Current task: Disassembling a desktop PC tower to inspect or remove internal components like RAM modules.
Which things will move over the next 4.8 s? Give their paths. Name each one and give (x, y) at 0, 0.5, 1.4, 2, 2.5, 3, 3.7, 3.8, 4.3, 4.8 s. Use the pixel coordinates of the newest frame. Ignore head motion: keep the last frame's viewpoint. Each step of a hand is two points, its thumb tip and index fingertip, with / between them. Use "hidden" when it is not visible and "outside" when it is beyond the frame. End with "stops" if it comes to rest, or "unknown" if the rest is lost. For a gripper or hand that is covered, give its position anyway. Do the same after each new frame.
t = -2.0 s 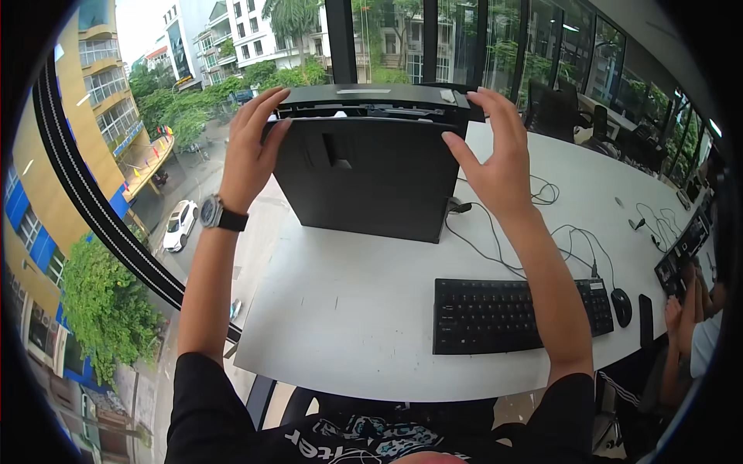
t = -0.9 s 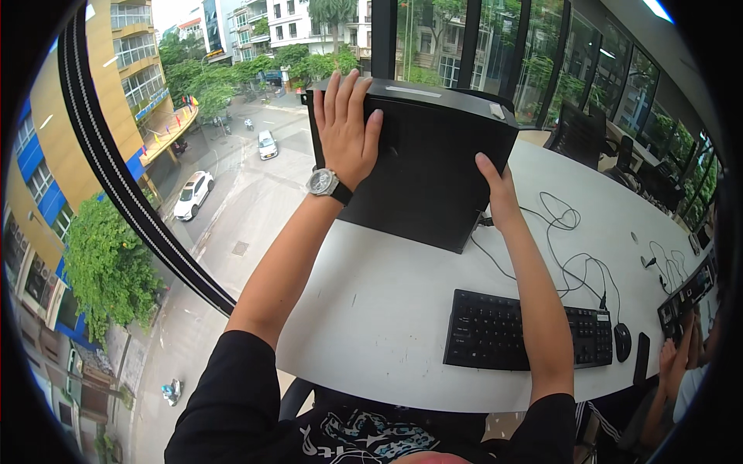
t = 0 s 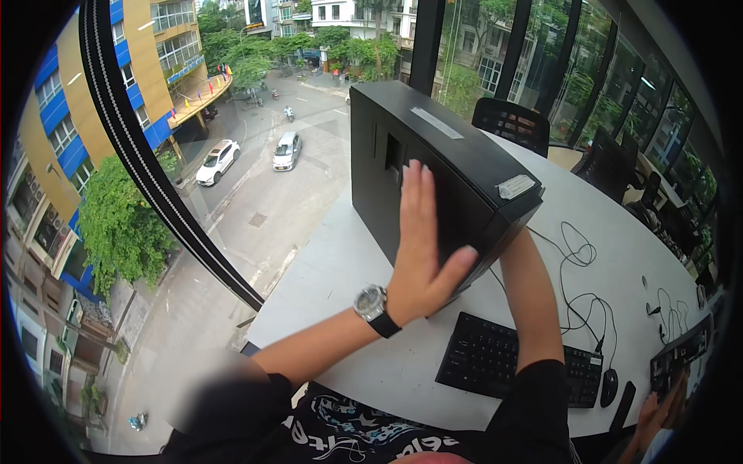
black desktop PC tower: (439, 191) (437, 199) (382, 208) (411, 197) (393, 192) (378, 191) (368, 192) (365, 190) (366, 188) (368, 182)
thick black power cord: (505, 244) (505, 244) (505, 244) (505, 244) (505, 244) (505, 244) (505, 244) (501, 240) (514, 228) (493, 274)
black mouse USB cable: (584, 311) (584, 311) (584, 311) (584, 311) (584, 311) (520, 288) (533, 313) stops
left hand: (473, 253)/(424, 169) (470, 275)/(418, 186) (402, 294)/(278, 231) (271, 174)/(301, 154) (287, 188)/(299, 171) (276, 190)/(293, 175) (247, 194)/(267, 177) (244, 193)/(261, 176) (246, 190)/(266, 174) (247, 186)/(269, 170)
right hand: (494, 148)/(460, 133) (447, 151)/(431, 150) (469, 125)/(424, 143) (509, 234)/(504, 198) (493, 260)/(508, 199) (511, 236)/(511, 237) (504, 240)/(509, 215) (497, 248)/(491, 227) (503, 235)/(502, 222) (481, 291)/(487, 283)

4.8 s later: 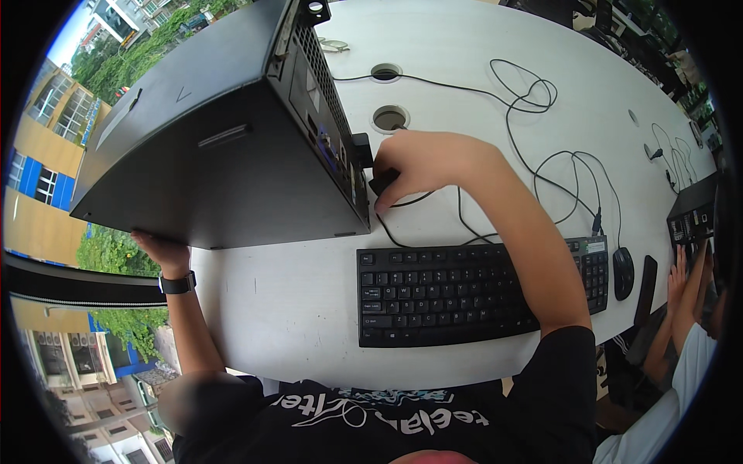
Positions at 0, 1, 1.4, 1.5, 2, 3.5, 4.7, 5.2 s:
thick black power cord: (385, 181) (379, 201) (378, 202) (380, 198) (377, 201) (395, 197) stops
black keyboard USB cable: (522, 93) (522, 93) (522, 93) (522, 93) (522, 93) (522, 90) (473, 174) (430, 176)
right hand: (383, 208)/(394, 188) (373, 224)/(405, 218) (382, 224)/(394, 218) (390, 219)/(389, 217) (382, 216)/(382, 220) (346, 121)/(336, 108) (398, 163)/(416, 178) (392, 165)/(401, 178)

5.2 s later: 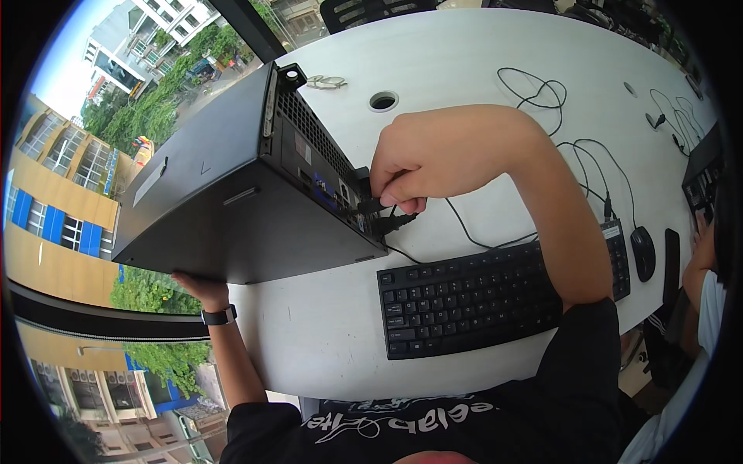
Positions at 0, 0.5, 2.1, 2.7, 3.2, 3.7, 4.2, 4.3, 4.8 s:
black desktop PC tower: (244, 191) (243, 188) (270, 179) (264, 188) (250, 187) (246, 185) (254, 191) (262, 185) (266, 178)
black keyboard USB cable: (430, 195) (367, 205) (516, 142) stops
black mouse USB cable: (471, 238) (471, 238) (713, 267) (458, 187) (398, 209) (387, 215) (534, 210) stops
left hand: (166, 277)/(174, 241) (167, 275)/(177, 245) (179, 272)/(188, 250) (182, 273)/(194, 245) (167, 280)/(177, 245) (163, 279)/(173, 245) (170, 279)/(178, 251) (175, 274)/(184, 247) unknown
right hand: (392, 191)/(404, 201) (390, 181)/(399, 181) unknown

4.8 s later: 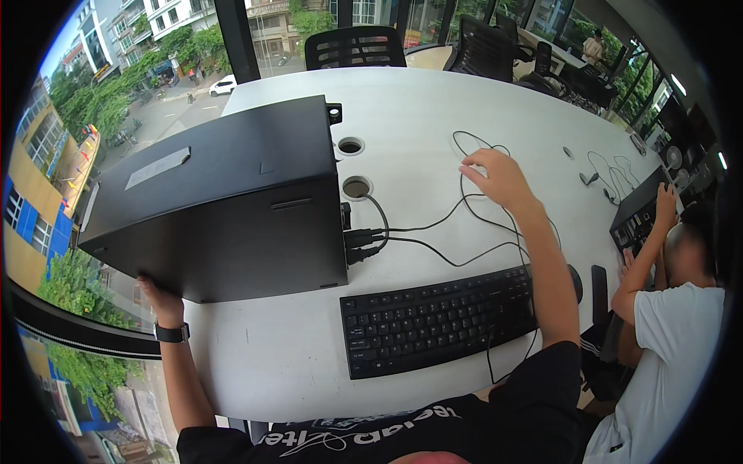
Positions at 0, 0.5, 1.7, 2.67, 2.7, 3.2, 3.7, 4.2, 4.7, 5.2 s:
black desktop PC tower: (216, 198) (220, 192) (250, 200) (239, 196) (239, 195) (240, 202) (221, 224) (216, 231) (238, 241) (290, 234)
right hand: (465, 171)/(469, 165) (511, 283)/(529, 261) (519, 238)/(545, 197) (332, 75)/(294, 88) (333, 71)/(293, 86) (317, 219)/(364, 171) (294, 241)/(326, 205) (297, 239)/(322, 215) (303, 233)/(308, 210) (308, 232)/(306, 205)

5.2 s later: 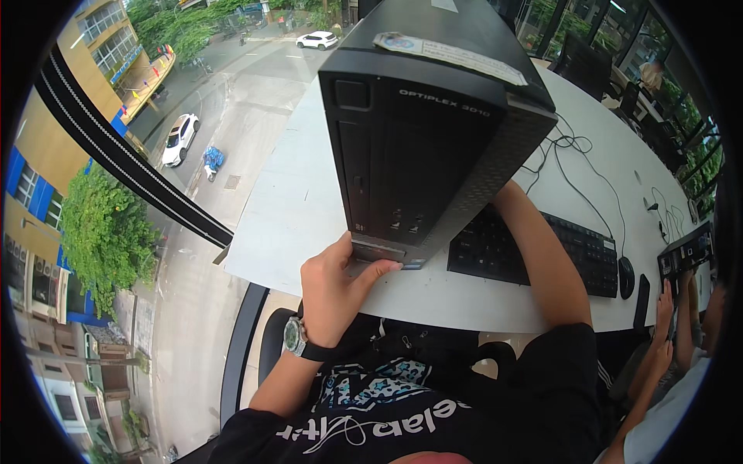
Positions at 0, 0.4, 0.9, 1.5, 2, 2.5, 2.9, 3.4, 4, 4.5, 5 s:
black desktop PC tower: (424, 128) (452, 125) (461, 126) (365, 118) stops
left hand: (395, 266)/(374, 242) (409, 261)/(377, 220) (408, 265)/(382, 218) (352, 271)/(331, 246) (343, 253)/(316, 225) (386, 245)/(346, 226) (398, 246)/(357, 217) (398, 238)/(354, 202) (375, 232)/(344, 204) (331, 229)/(319, 224) (383, 314)/(384, 306)

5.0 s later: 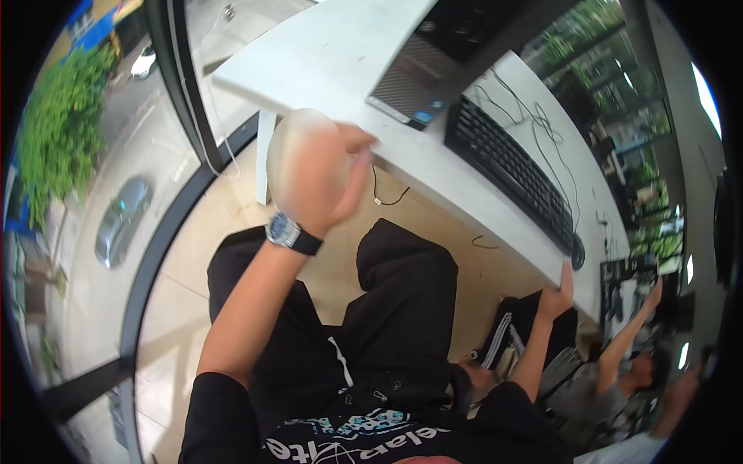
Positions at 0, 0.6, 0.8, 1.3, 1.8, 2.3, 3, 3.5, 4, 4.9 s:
thick black power cord: (385, 202) (385, 202) (411, 173) (427, 163) (428, 156) (468, 44) stops
left hand: (369, 154)/(374, 142) (388, 252)/(385, 251) (388, 249)/(386, 250) (384, 253)/(382, 257) (394, 262)/(391, 267) (380, 238)/(381, 234) (354, 117)/(361, 130) (334, 130)/(349, 162) (350, 202)/(338, 200) (387, 283)/(344, 242)
right hand: (557, 280)/(566, 263) (469, 175)/(468, 179) (453, 106)/(458, 119) (486, 106)/(477, 115) (488, 110)/(480, 110) (484, 142)/(482, 136) (536, 254)/(521, 242) (532, 270)/(515, 260) (524, 266)/(505, 254) (524, 261)/(503, 249)

